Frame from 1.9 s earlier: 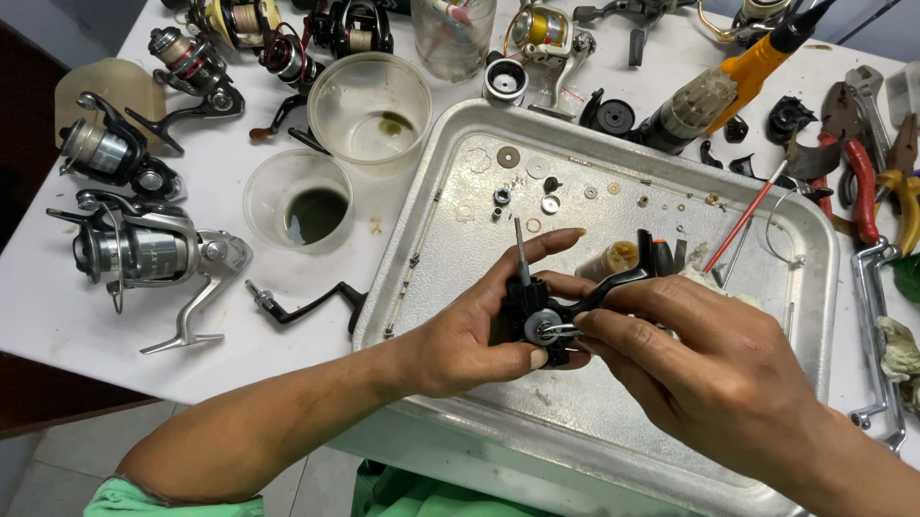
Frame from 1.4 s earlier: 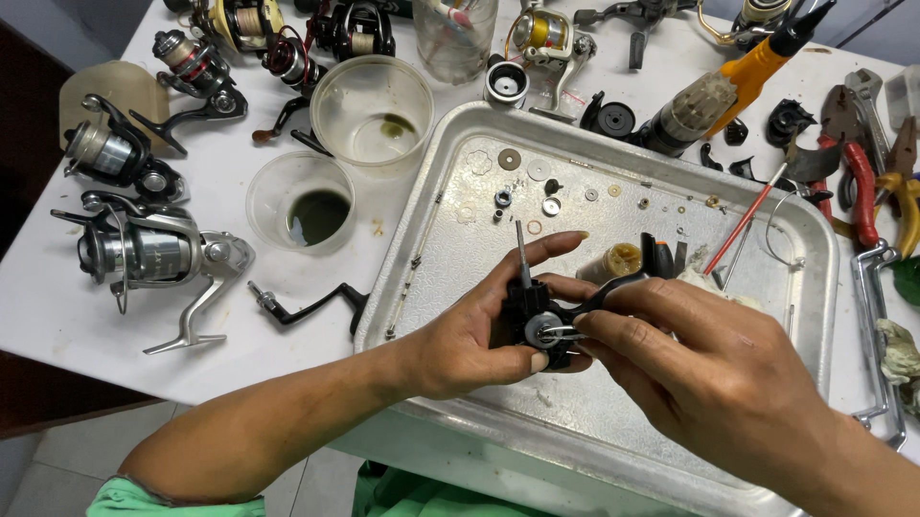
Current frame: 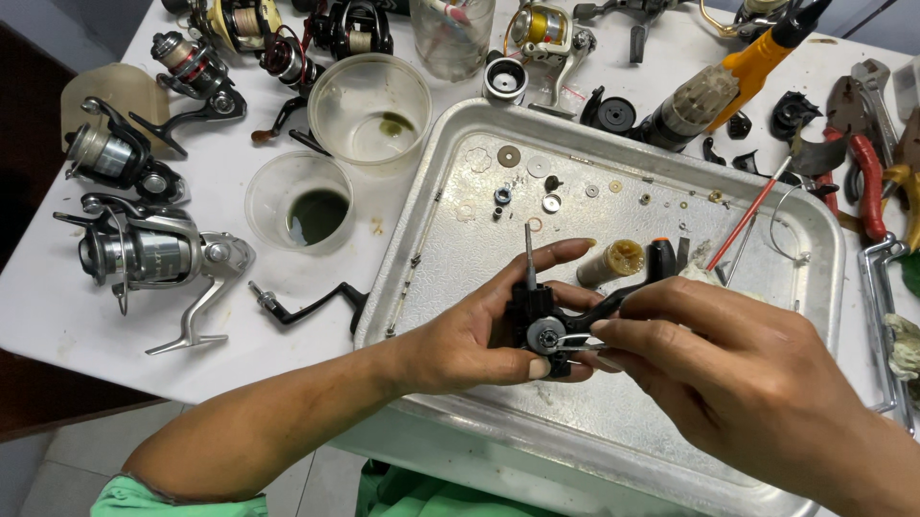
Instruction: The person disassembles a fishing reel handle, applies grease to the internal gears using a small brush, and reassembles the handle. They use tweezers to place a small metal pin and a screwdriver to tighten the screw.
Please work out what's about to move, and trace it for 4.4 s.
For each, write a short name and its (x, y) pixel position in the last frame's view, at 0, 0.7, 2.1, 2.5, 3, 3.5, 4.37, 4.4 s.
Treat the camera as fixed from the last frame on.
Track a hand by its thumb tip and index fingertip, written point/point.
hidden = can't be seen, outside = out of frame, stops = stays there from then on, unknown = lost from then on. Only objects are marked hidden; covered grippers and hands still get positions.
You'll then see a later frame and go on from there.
black fishing reel body: (546, 327) (545, 324) (540, 343) (539, 353) (541, 359) stops
metal tweezers: (586, 342) (710, 344) (633, 227) (587, 222) (591, 229) stops
left hand: (551, 367)/(584, 246) (541, 361)/(584, 237) (534, 370)/(574, 295) (543, 307)/(572, 326) (543, 315)/(580, 334) (543, 318)/(583, 339) (540, 294)/(597, 352) (539, 288)/(600, 357)
right hand: (625, 351)/(608, 333) (733, 362)/(719, 331) (586, 270)/(585, 251) (553, 249)/(556, 267) (554, 259)/(564, 274) (551, 265)/(560, 278) (548, 270)/(555, 291) (548, 273)/(554, 292)

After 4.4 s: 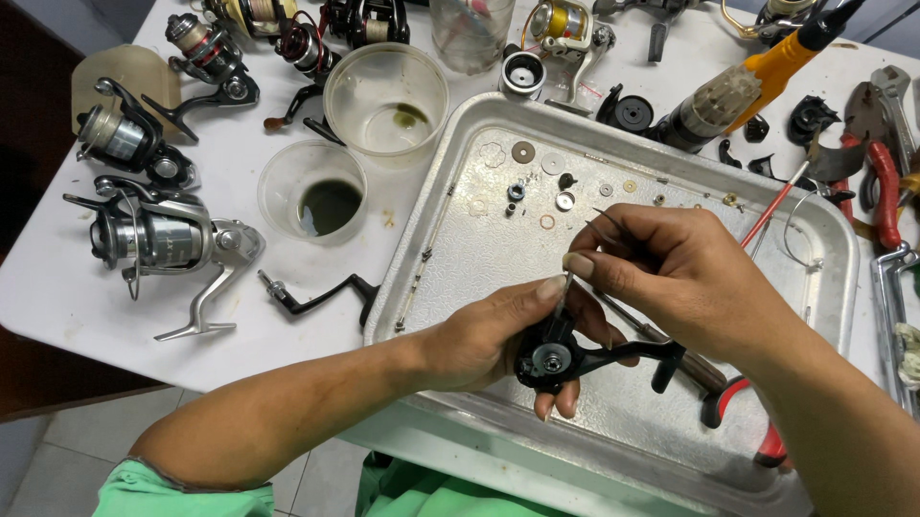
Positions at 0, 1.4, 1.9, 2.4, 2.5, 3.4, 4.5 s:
black fishing reel body: (552, 356) (540, 345) (540, 347) (540, 346) (539, 346) (540, 346) (518, 292)
metal tweezers: (612, 230) (600, 222) (600, 222) (597, 224) (598, 224) (597, 227) (653, 264)
left hand: (560, 282)/(617, 355) (560, 280)/(578, 328) (561, 278)/(580, 326) (562, 280)/(576, 326) (561, 277)/(576, 328) (560, 278)/(578, 328) (502, 221)/(547, 259)
right hand: (570, 267)/(574, 287) (568, 244)/(573, 275) (565, 243)/(572, 271) (561, 249)/(565, 280) (562, 250)/(565, 280) (556, 253)/(565, 281) (632, 294)/(643, 256)

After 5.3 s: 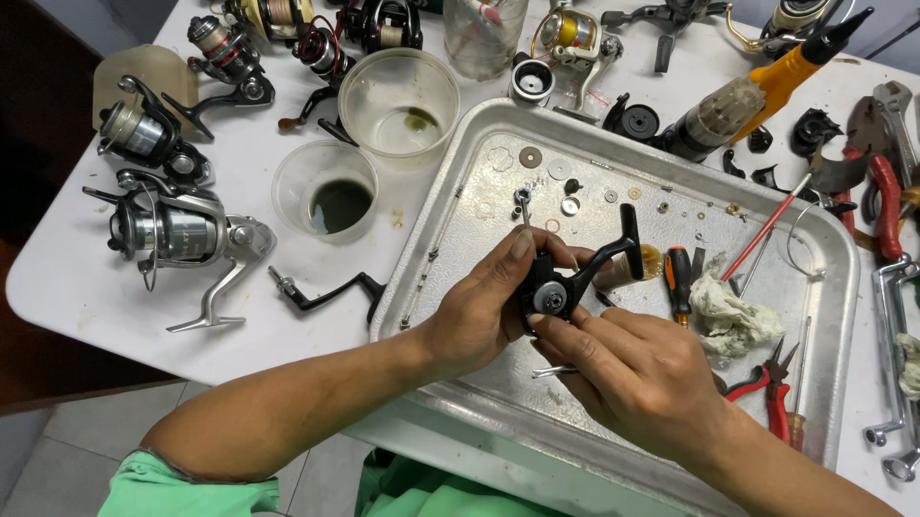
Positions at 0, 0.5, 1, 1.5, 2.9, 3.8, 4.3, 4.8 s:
metal tweezers: (558, 371) (554, 368) (591, 322) (560, 315) (575, 331) (583, 318) (577, 336) (577, 327)
left hand: (525, 241)/(566, 263) (536, 244)/(566, 272) (531, 246)/(569, 267) (541, 255)/(578, 276) (544, 257)/(585, 267) (542, 256)/(586, 260) (528, 246)/(571, 236) (529, 257)/(572, 237)
right hand: (547, 360)/(542, 320) (549, 349)/(545, 326) (569, 332)/(588, 300) (563, 327)/(590, 320) (565, 331)/(576, 295) (558, 326)/(584, 300) (584, 355)/(577, 301) (576, 339)/(574, 293)

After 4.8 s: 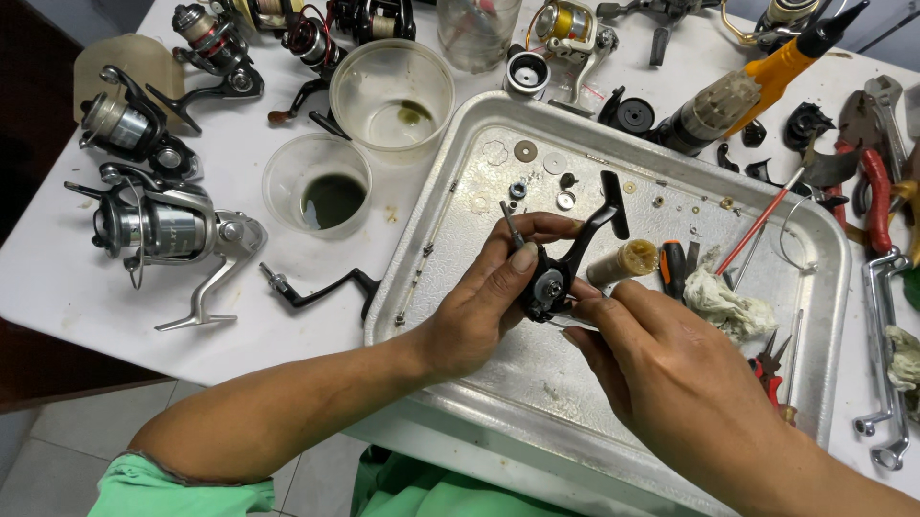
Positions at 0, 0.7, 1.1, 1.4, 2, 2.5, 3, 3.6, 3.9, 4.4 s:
black fishing reel body: (548, 284) (537, 266) (537, 264) (537, 265) (548, 278) (551, 285) stops
metal tweezers: (575, 323) (577, 310) (574, 307) (574, 308) (578, 304) (576, 309) (577, 311) (591, 318) stops
left hand: (527, 253)/(571, 232) (500, 244)/(543, 208) (506, 250)/(542, 206) (505, 249)/(543, 205) (552, 320)/(548, 189) (549, 318)/(594, 265) (548, 314)/(577, 227) (556, 316)/(561, 203) (558, 320)/(559, 200) (566, 322)/(561, 200)
right hand: (575, 335)/(572, 288) (575, 325)/(578, 299) (560, 314)/(567, 299) (561, 315)/(570, 301) (591, 309)/(579, 309) (590, 309)/(576, 309) (591, 313)/(576, 305) (584, 333)/(590, 315) stops

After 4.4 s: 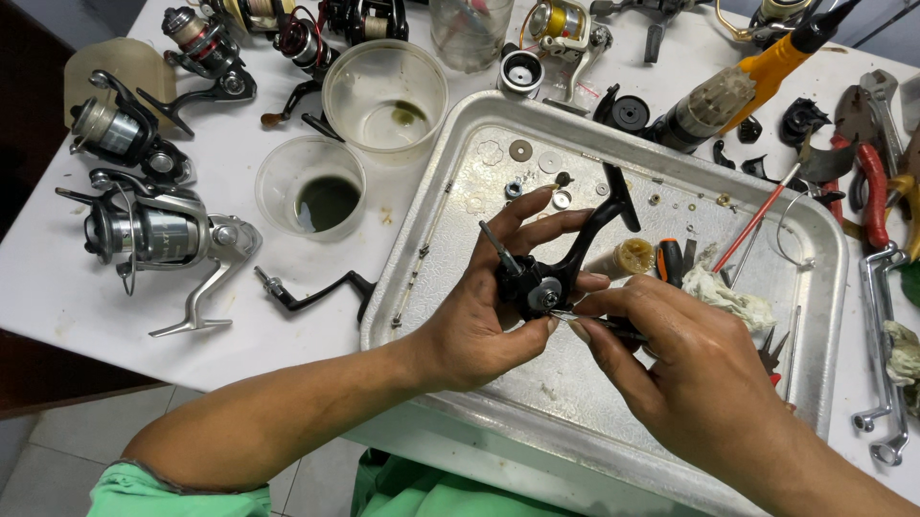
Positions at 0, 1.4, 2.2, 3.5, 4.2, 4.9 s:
black fishing reel body: (542, 289) (531, 265) (526, 257) (526, 256) (541, 281) (546, 290)
metal tweezers: (584, 319) (572, 372) (590, 370) stops
black and orange screwdriver: (668, 264) (668, 264) (668, 264) (674, 276) (675, 345) (659, 351)
left hand: (558, 323)/(551, 201) (558, 293)/(533, 177) (545, 294)/(524, 165) (540, 294)/(525, 165) (552, 318)/(541, 181) (556, 329)/(547, 185)
right hand: (579, 334)/(583, 314) (569, 379)/(586, 374) (608, 365)/(625, 359) (655, 271)/(700, 274) (674, 370)/(697, 314) (656, 373)/(671, 323)

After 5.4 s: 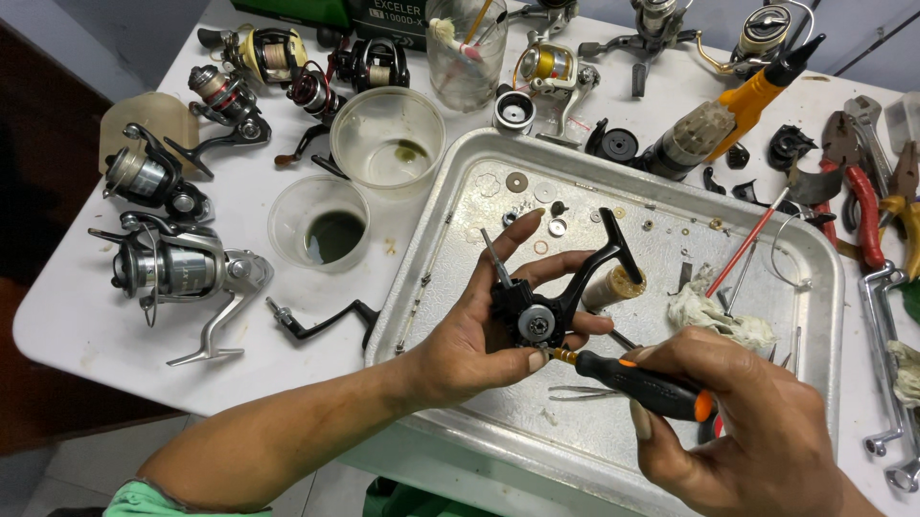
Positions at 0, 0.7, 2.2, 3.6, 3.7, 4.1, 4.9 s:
right hand: (642, 403)/(655, 355) (622, 405)/(633, 364) (620, 415)/(624, 357) (623, 419)/(632, 362) (633, 424)/(646, 360) (624, 417)/(636, 360) (626, 411)/(636, 359)

